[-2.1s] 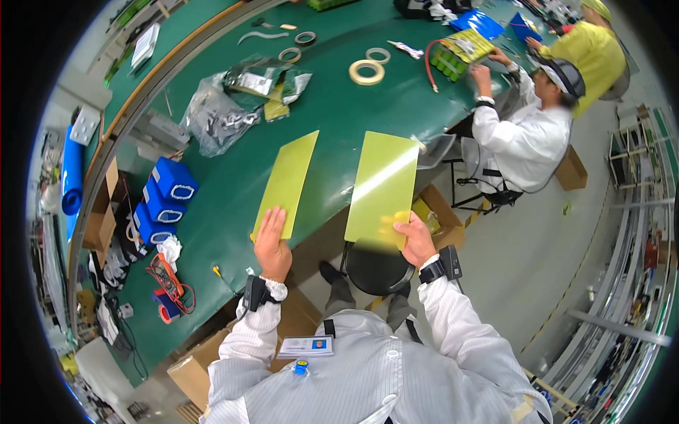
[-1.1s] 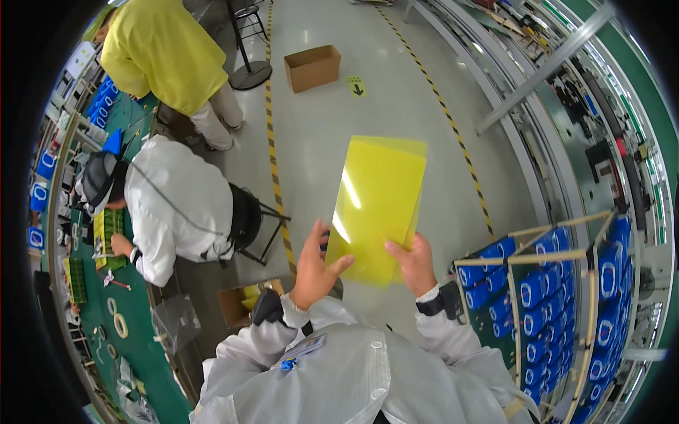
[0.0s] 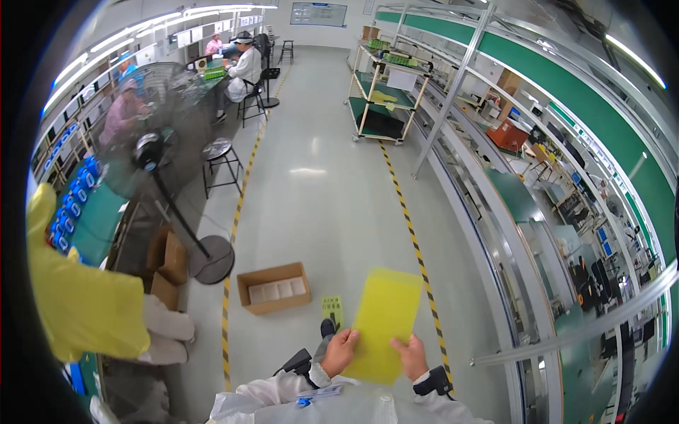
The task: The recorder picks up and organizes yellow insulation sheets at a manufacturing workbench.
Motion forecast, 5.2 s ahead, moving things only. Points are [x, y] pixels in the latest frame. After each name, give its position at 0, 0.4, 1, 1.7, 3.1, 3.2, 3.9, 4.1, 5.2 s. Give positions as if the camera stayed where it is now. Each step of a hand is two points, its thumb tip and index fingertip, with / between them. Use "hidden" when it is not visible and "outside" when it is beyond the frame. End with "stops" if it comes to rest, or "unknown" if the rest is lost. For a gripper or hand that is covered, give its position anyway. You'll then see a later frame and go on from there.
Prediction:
yellow insulation sheet: [384, 324] [400, 199] [306, 117] [268, 91] [186, 89] [187, 90] [188, 89] [187, 89] [191, 71]
yellow insulation sheet: [382, 322] [355, 209] [305, 136] [268, 106] [183, 112] stops
yellow insulation sheet: hidden hidden hidden [181, 83] [181, 83] [181, 83] [182, 96] [178, 102] [192, 66]
left hand: [356, 333]/[361, 337] [339, 191]/[344, 195] [293, 127]/[296, 130] [260, 96]/[261, 99] [187, 86]/[185, 89] [187, 87]/[185, 90] [188, 86]/[187, 89] [188, 85]/[186, 89] [190, 72]/[190, 73]
right hand: [393, 341]/[391, 335] [403, 210]/[402, 209] [313, 116]/[312, 117] [274, 88]/[272, 90] [192, 68]/[192, 69] [192, 74]/[192, 76] [190, 90]/[192, 90] [189, 94]/[191, 95] [208, 61]/[209, 61]

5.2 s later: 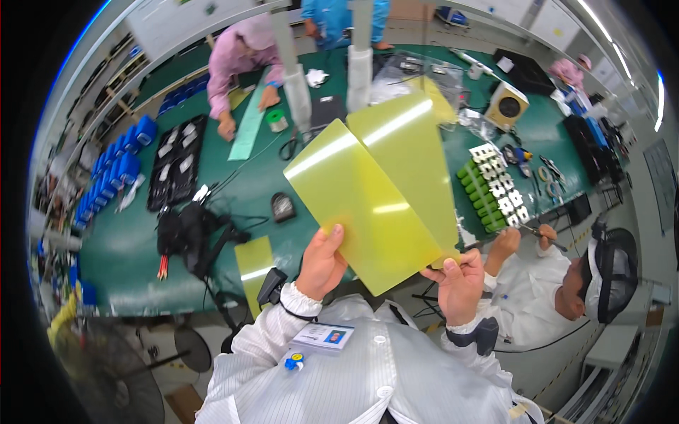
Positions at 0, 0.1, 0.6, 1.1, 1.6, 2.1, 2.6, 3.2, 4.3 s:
yellow insulation sheet: [363, 207] [347, 223] [313, 264] [326, 274] [323, 273] [318, 275] [324, 264] [274, 256] [270, 298]
yellow insulation sheet: [405, 175] [379, 196] [317, 259] [325, 274] [319, 277] [312, 282] [323, 266] [497, 125] [435, 108]
left hand: [337, 225]/[350, 214] [321, 239]/[334, 225] [299, 275]/[303, 256] [310, 291]/[306, 264] [281, 285]/[307, 271] [278, 283]/[303, 270] [288, 269]/[305, 265] [250, 252]/[262, 250] [258, 294]/[269, 300]
right hand: [451, 261]/[456, 260] [428, 273]/[433, 271] [374, 279]/[352, 273] [372, 277]/[349, 274] [372, 271]/[345, 271] [365, 270]/[339, 271] [364, 270]/[352, 274] [513, 135]/[512, 139] [484, 119]/[484, 118]

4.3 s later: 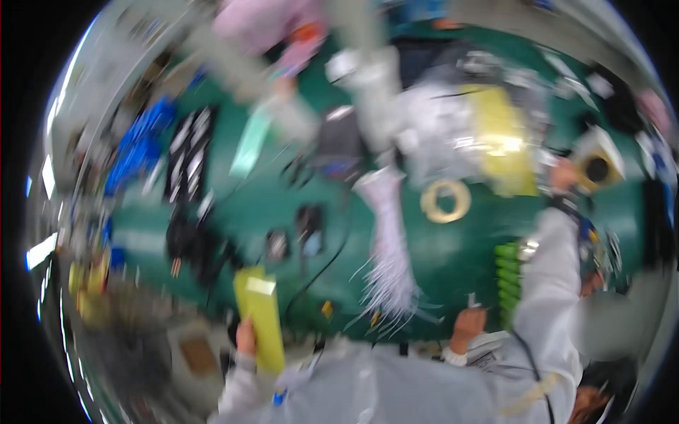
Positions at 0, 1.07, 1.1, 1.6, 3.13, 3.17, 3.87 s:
yellow insulation sheet: [262, 321] [283, 356] [283, 362] [234, 411] [163, 411] [161, 409] [125, 366]
yellow insulation sheet: [247, 291] [272, 310] [270, 317] [233, 405] [165, 411] [163, 409] [128, 365]
left hand: [250, 317]/[261, 322] [266, 336]/[270, 333] [264, 344]/[268, 341] outside [166, 419]/[166, 415] [164, 416]/[164, 413] [127, 372]/[127, 369]
right hand: [562, 163]/[562, 162] [294, 371]/[293, 361] [294, 377]/[292, 366] [243, 419]/[240, 412] [162, 408]/[163, 407] [159, 406]/[160, 404] [124, 365]/[125, 363]

